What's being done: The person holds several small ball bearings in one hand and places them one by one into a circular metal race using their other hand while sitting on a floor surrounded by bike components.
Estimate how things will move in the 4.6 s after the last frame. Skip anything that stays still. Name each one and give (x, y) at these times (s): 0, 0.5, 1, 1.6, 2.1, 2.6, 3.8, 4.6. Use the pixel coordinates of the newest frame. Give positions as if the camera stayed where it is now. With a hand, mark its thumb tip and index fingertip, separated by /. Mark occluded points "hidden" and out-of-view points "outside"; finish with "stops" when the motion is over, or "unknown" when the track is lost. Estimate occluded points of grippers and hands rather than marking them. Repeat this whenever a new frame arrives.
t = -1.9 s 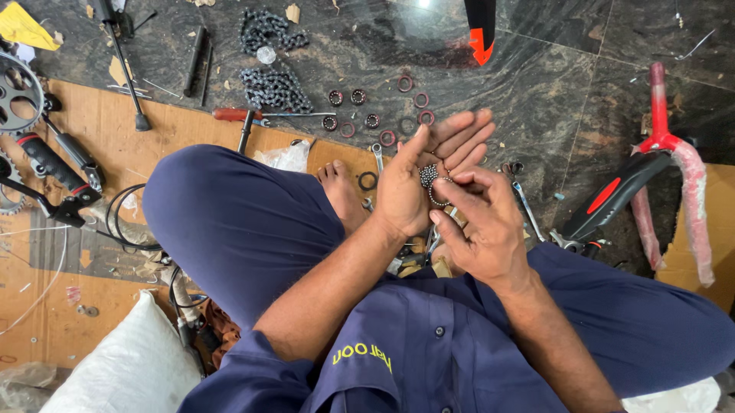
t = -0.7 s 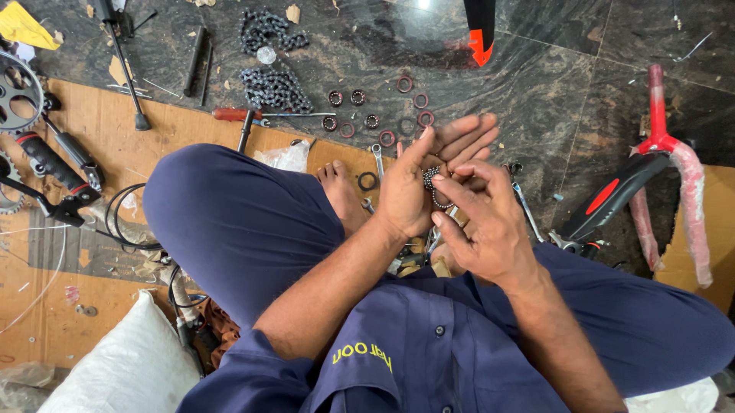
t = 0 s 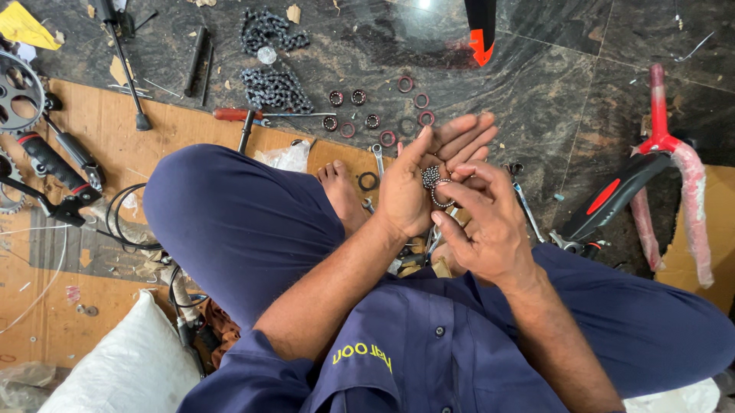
bunch of small steel ball bearings: (431, 177) (431, 177) (437, 185) (425, 173) (400, 155) (404, 152) (402, 151) (389, 135)
dark red circular bearing race: (443, 194) (446, 195) (466, 181) (548, 122) (503, 141) (501, 128) stops
left hand: (426, 122)/(477, 111) (430, 129)/(477, 118) (456, 153)/(482, 125) (415, 122)/(468, 121) (377, 114)/(426, 109) (380, 115)/(429, 109) (379, 99)/(428, 82) (364, 102)/(408, 90)
right hand: (436, 215)/(444, 187) (437, 215)/(470, 167) (451, 202)/(501, 162) (529, 140)/(580, 118) (490, 149)/(512, 131) (442, 154)/(456, 131) (457, 155)/(473, 127) (420, 121)/(437, 101)

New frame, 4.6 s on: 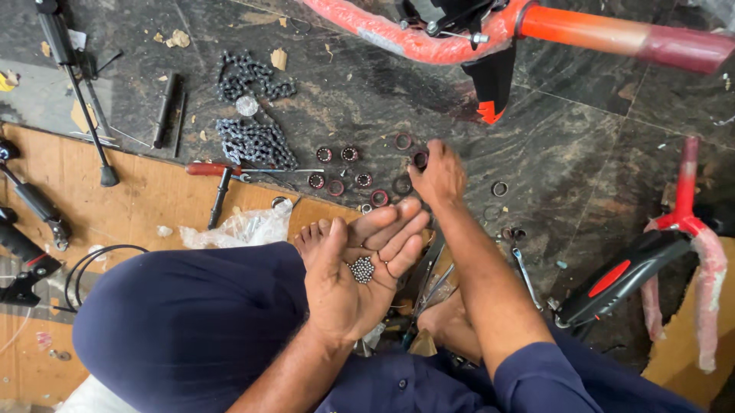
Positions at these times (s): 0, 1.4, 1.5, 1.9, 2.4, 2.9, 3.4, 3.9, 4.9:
bunch of small steel ball bearings: (361, 270) (398, 315) (396, 318) (400, 327) (399, 324) (399, 323) (400, 324) (406, 328) (407, 322)
dark red circular bearing race: (420, 159) (408, 340) (409, 346) (412, 367) (411, 359) (409, 359) (408, 369) (416, 352) (415, 362)
left hand: (334, 223)/(386, 213) (380, 268)/(448, 253) (376, 269)/(444, 256) (385, 274)/(452, 268) (383, 273)/(450, 267) (384, 273)/(451, 266) (385, 277)/(453, 266) (392, 281)/(459, 269) (393, 274)/(461, 269)
right hand: (412, 167)/(432, 147) (402, 354)/(441, 331) (404, 360)/(444, 338) (407, 378)/(404, 370) (404, 372)/(398, 361) (403, 370)/(401, 359) (404, 377)/(435, 357) (411, 367)/(454, 333) (410, 371)/(412, 357)

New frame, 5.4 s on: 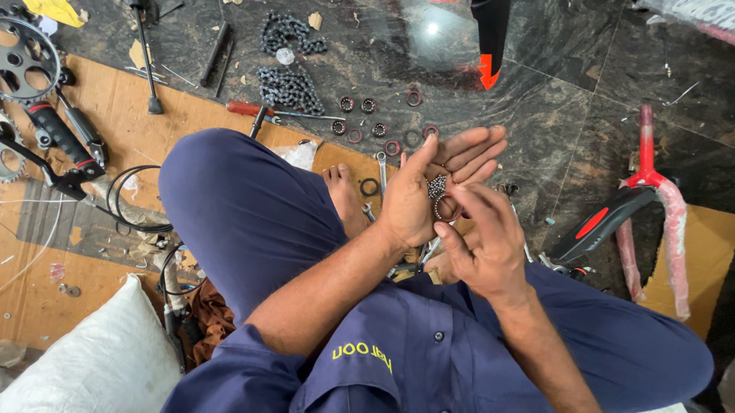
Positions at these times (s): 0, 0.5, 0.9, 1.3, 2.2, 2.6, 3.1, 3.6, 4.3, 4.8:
right hand: (439, 224)/(458, 190) (439, 222)/(474, 174) (445, 224)/(494, 173) (440, 217)/(489, 172) (439, 220)/(448, 193) (439, 222)/(447, 192) (443, 229)/(480, 182) (443, 227)/(480, 181) (444, 224)/(464, 200) (439, 225)/(440, 204)

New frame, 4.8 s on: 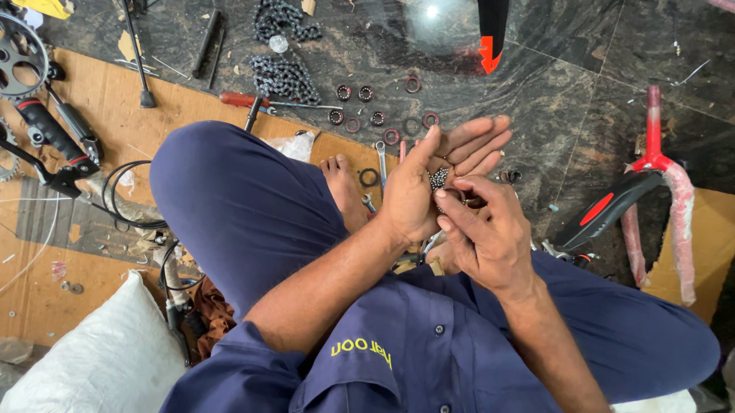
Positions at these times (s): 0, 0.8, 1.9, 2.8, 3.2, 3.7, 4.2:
right hand: (440, 217)/(441, 195) (440, 218)/(473, 175) (442, 218)/(492, 168) (439, 217)/(445, 193) (439, 217)/(440, 194) (438, 221)/(478, 169) (444, 216)/(491, 169)

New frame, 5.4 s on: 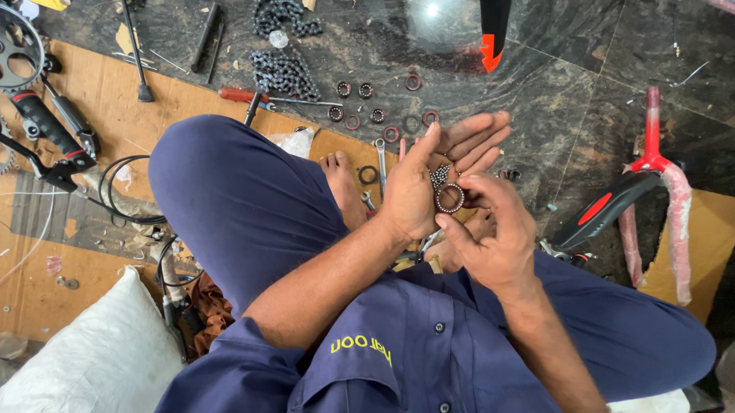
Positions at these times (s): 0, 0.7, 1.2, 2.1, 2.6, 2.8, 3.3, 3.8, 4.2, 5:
dark red circular bearing race: (449, 198) (451, 193) (453, 198) (450, 197) (453, 198) (481, 192) (559, 127) (528, 153) (532, 150) (524, 150)
left hand: (433, 120)/(489, 115) (435, 126)/(491, 122) (437, 123)/(493, 119) (436, 123)/(493, 119) (439, 123)/(495, 121) (438, 119)/(496, 124) (461, 133)/(487, 119) (495, 156)/(525, 158) (494, 150)/(522, 132) (460, 154)/(504, 132)
right hand: (441, 216)/(472, 178) (444, 209)/(488, 167) (443, 211)/(453, 189) (443, 211)/(453, 182) (447, 217)/(489, 163) (471, 215)/(530, 157) (547, 138)/(592, 117) (518, 156)/(546, 143) stops

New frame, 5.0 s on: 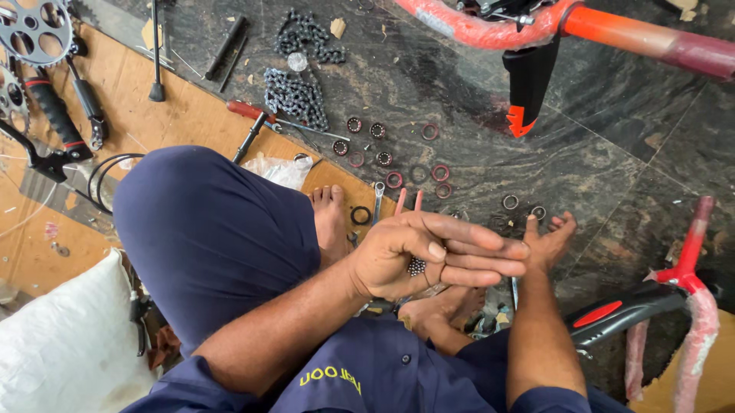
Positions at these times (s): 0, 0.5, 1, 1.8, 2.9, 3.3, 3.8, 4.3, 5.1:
bunch of small steel ball bearings: (416, 266) (406, 286) (397, 290) (394, 286) (360, 287) (322, 246) (343, 215) (368, 231) (394, 298)
dark red circular bearing race: (430, 132) (430, 132) (430, 132) (430, 132) (430, 132) (430, 132) (432, 138) (465, 230) (404, 336)
left hand: (435, 258)/(489, 247) (444, 267)/(488, 238) (390, 218)/(484, 241) (368, 210)/(471, 231) (333, 200)/(432, 222) (270, 169)/(359, 177) (293, 161)/(379, 164) (309, 160)/(409, 153) (361, 215)/(462, 238)
right hand: (529, 214)/(566, 208) (528, 212)/(564, 202) (547, 203)/(585, 191) (413, 310)/(422, 293) (491, 315)/(570, 326) (442, 176)/(472, 151) (424, 149)/(440, 119) (461, 248)/(495, 203) (406, 333)/(453, 309)

